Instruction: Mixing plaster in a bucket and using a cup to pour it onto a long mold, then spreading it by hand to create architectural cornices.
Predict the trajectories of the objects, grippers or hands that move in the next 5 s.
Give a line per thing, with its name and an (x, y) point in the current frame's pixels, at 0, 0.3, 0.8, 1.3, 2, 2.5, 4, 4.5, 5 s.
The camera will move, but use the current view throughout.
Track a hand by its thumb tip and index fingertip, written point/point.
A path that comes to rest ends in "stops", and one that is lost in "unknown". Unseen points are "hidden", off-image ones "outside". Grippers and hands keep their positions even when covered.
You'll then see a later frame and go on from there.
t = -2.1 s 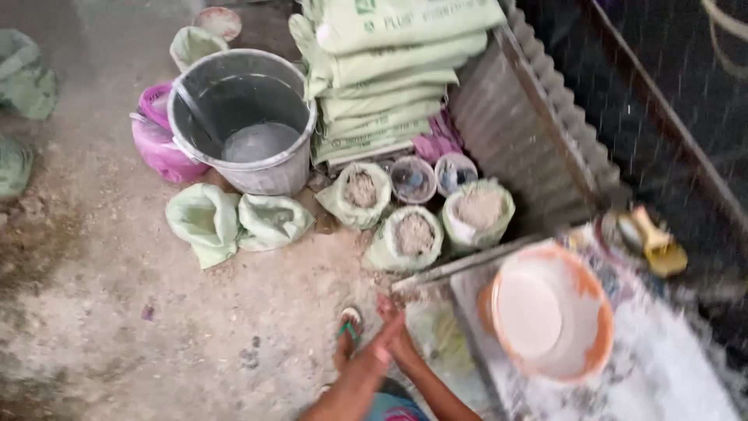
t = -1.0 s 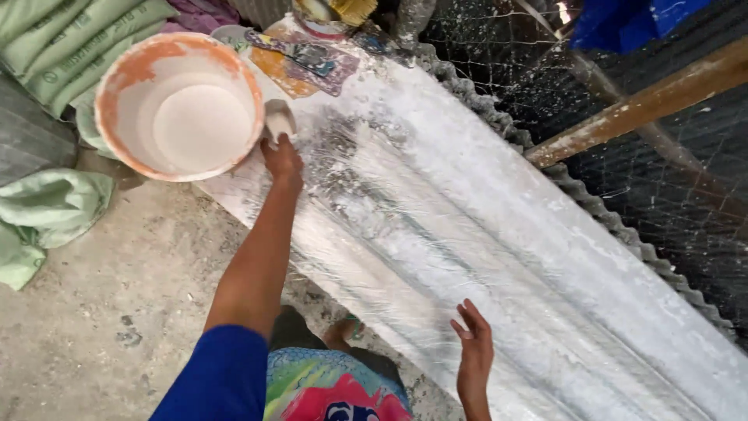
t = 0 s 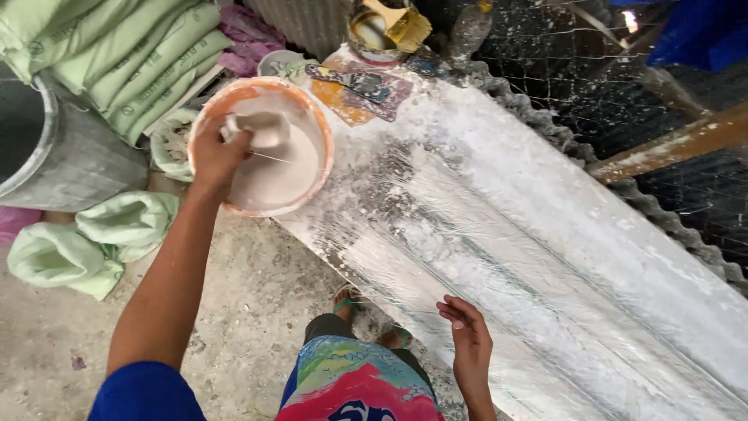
small white plastic cup: (262, 130) (275, 164) (280, 152) (359, 136) (428, 167) (427, 170) outside outside outside
left hand: (248, 130)/(237, 115) (283, 176)/(280, 152) (257, 168)/(266, 144) (331, 131)/(332, 121) (418, 161)/(416, 147) (417, 160)/(422, 146) outside outside outside
right hand: (457, 318)/(452, 300) (437, 323)/(432, 304) (445, 324)/(440, 310) (464, 339)/(461, 325) (494, 393)/(492, 380) (521, 415)/(517, 400) outside outside outside

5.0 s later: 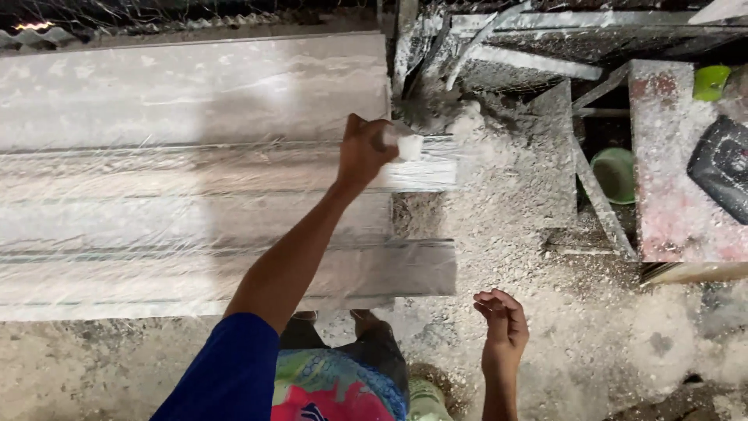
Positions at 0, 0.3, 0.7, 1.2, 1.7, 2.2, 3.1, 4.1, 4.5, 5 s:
small white plastic cup: (401, 144) (412, 151) (280, 162) (12, 178) outside outside outside outside outside outside
left hand: (394, 151)/(388, 123) (409, 161)/(400, 136) (286, 172)/(270, 153) (38, 191)/outside outside outside outside outside outside outside
right hand: (499, 307)/(494, 294) (507, 303)/(500, 290) (437, 268)/(428, 260) (165, 268)/(161, 257) outside outside outside outside outside outside

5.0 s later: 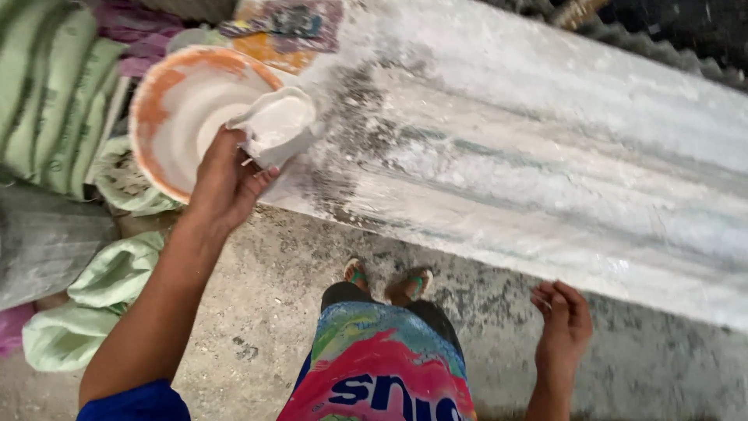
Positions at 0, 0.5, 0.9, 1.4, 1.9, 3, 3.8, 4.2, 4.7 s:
small white plastic cup: (278, 125) (363, 187) (358, 183) (477, 212) (683, 256) outside outside outside outside
left hand: (250, 137)/(253, 124) (349, 187)/(350, 169) (345, 183)/(342, 160) (467, 209)/(470, 189) (674, 254)/(685, 235) outside outside outside outside
right hand: (560, 297)/(557, 285) (564, 337)/(561, 323) (580, 344)/(574, 333) (678, 404)/(671, 388) outside outside outside outside outside

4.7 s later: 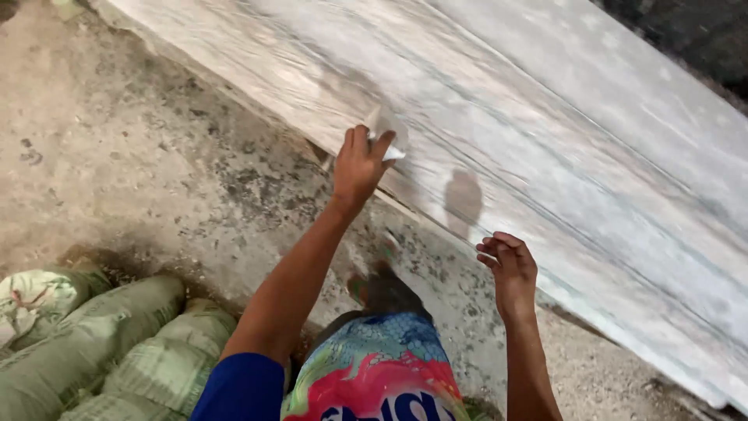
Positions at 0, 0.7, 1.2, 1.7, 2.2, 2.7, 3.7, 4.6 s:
small white plastic cup: (385, 134) outside outside outside outside outside hidden hidden
left hand: (392, 163)/(391, 134) outside outside outside outside outside outside (382, 188)/(362, 156)
right hand: (503, 246)/(496, 236) outside outside outside outside outside outside (506, 111)/(494, 77)

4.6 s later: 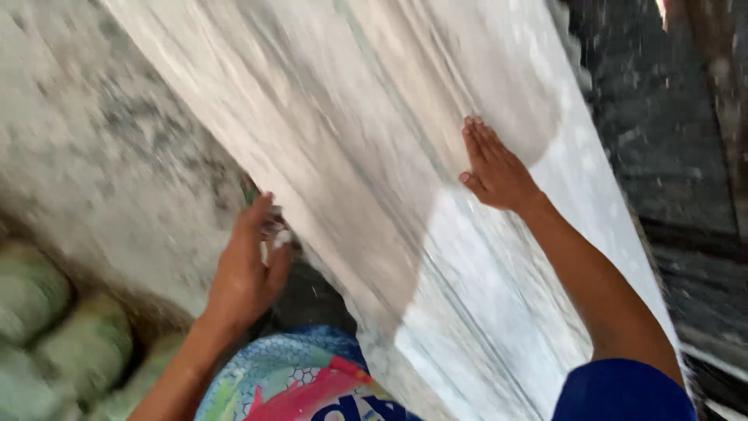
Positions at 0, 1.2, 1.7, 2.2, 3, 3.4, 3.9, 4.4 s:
left hand: (285, 238)/(269, 191) outside outside outside (254, 225)/(228, 177) (89, 31)/outside outside outside
right hand: (461, 175)/(463, 131) outside/(616, 404) (585, 400)/(612, 394) (533, 319)/(566, 314) (355, 30)/outside outside outside outside

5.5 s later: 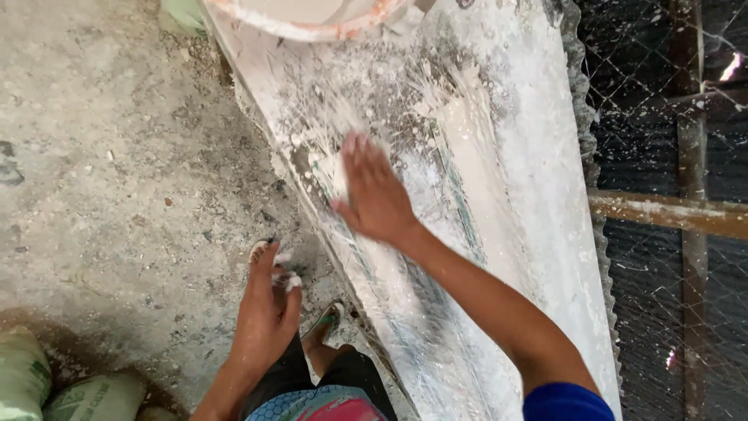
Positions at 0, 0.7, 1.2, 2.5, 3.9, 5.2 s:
left hand: (297, 286)/(279, 244) outside outside outside outside outside
right hand: (325, 197)/(344, 142) (419, 359)/(431, 320) outside outside outside (424, 369)/(448, 347)

